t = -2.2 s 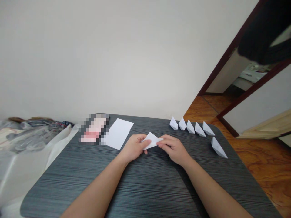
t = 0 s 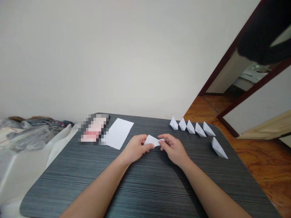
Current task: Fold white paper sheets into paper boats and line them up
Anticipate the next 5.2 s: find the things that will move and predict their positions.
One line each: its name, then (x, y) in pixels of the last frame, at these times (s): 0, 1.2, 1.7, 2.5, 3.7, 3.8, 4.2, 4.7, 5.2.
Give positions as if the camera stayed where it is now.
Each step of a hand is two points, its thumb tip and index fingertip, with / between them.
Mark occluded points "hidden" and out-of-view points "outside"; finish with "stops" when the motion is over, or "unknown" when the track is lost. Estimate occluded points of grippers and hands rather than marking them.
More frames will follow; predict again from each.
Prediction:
partly folded white paper: (153, 141) (154, 142) (154, 142) (157, 136) (154, 140) (154, 141) (151, 141) stops
left hand: (153, 145)/(154, 145) (154, 146)/(154, 146) (155, 148)/(155, 141) (151, 140)/(150, 138) (152, 141)/(153, 141) (153, 142)/(154, 142) (153, 143)/(153, 146) (152, 141)/(151, 147) (153, 144)/(153, 148)
right hand: (161, 142)/(159, 138) (157, 145)/(159, 150) (156, 145)/(158, 150) (162, 139)/(162, 145) (161, 141)/(160, 140) (161, 141)/(160, 143) (162, 141)/(160, 139) (160, 143)/(155, 140) (159, 144)/(156, 145)

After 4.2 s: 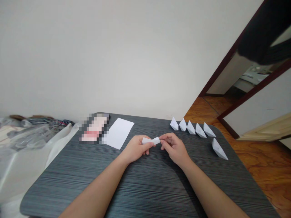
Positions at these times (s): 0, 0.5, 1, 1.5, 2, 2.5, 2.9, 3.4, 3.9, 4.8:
partly folded white paper: (152, 141) (151, 141) (151, 142) (150, 144) (151, 143) (151, 143) (151, 144) (149, 147) stops
right hand: (162, 141)/(161, 140) (160, 143)/(155, 140) (159, 144)/(157, 145) (158, 145)/(156, 148) (159, 144)/(158, 146) (159, 143)/(158, 137) (159, 143)/(160, 150) (157, 144)/(156, 145) (159, 145)/(155, 146) (158, 146)/(156, 150)

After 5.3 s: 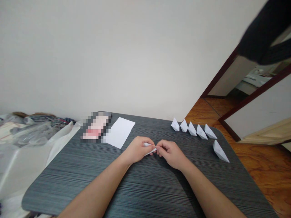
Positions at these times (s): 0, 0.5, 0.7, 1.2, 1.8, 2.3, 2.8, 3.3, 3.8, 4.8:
partly folded white paper: (151, 149) (152, 146) (152, 146) (150, 149) (155, 137) (155, 138) (155, 138) (155, 138) (152, 144) (152, 141)
left hand: (154, 147)/(156, 151) (154, 145)/(155, 147) (155, 146)/(156, 148) (154, 143)/(158, 141) (148, 137)/(148, 140) (148, 137)/(149, 141) (148, 137)/(149, 141) (149, 138)/(150, 141) (155, 146)/(156, 148) (154, 142)/(155, 147)
right hand: (158, 148)/(157, 153) (160, 147)/(160, 151) (160, 147)/(159, 152) (160, 144)/(161, 150) (169, 136)/(163, 136) (162, 140)/(163, 139) (162, 140)/(163, 141) (163, 140)/(163, 142) (158, 145)/(159, 148) (160, 145)/(156, 145)

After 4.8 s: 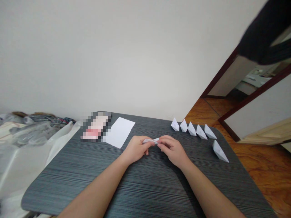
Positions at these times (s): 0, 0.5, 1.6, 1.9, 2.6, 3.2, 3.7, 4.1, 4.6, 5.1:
partly folded white paper: (152, 141) (152, 143) (152, 143) (152, 143) (150, 147) (150, 148) (150, 149) (149, 150) (153, 147) (156, 147)
left hand: (154, 142)/(155, 147) (156, 145)/(157, 146) (154, 143)/(155, 144) (154, 142)/(156, 143) (155, 143)/(156, 146) (156, 143)/(156, 147) (155, 145)/(157, 148) (155, 145)/(156, 148) (154, 142)/(155, 144) (157, 145)/(161, 145)
right hand: (160, 145)/(156, 144) (161, 143)/(160, 147) (159, 144)/(158, 146) (160, 143)/(158, 147) (162, 146)/(156, 146) (161, 147)/(156, 146) (159, 146)/(159, 150) (159, 145)/(159, 151) (162, 141)/(161, 144) (158, 146)/(158, 145)

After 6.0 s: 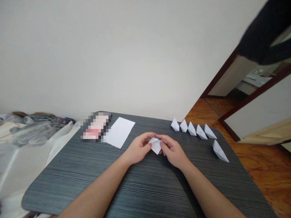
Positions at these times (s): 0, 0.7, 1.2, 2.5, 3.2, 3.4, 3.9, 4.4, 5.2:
left hand: (154, 144)/(158, 135) (155, 143)/(154, 142) (155, 143)/(155, 144) (158, 151)/(156, 153) (153, 139)/(154, 147) (153, 139)/(154, 147) (154, 140)/(154, 147) (155, 142)/(157, 150) (154, 142)/(156, 150)
right hand: (161, 144)/(156, 138) (164, 143)/(159, 133) (161, 142)/(161, 149) (160, 142)/(159, 146) (161, 141)/(159, 145) (162, 141)/(160, 146) (159, 149)/(155, 142) (162, 143)/(160, 147) (161, 142)/(159, 139)

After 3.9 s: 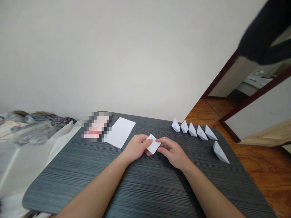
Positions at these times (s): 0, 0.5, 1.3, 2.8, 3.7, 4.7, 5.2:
right hand: (159, 148)/(156, 142) (162, 143)/(161, 146) (161, 142)/(159, 139) (162, 142)/(164, 149) (164, 141)/(165, 151) (160, 144)/(158, 142) (163, 145)/(157, 143)

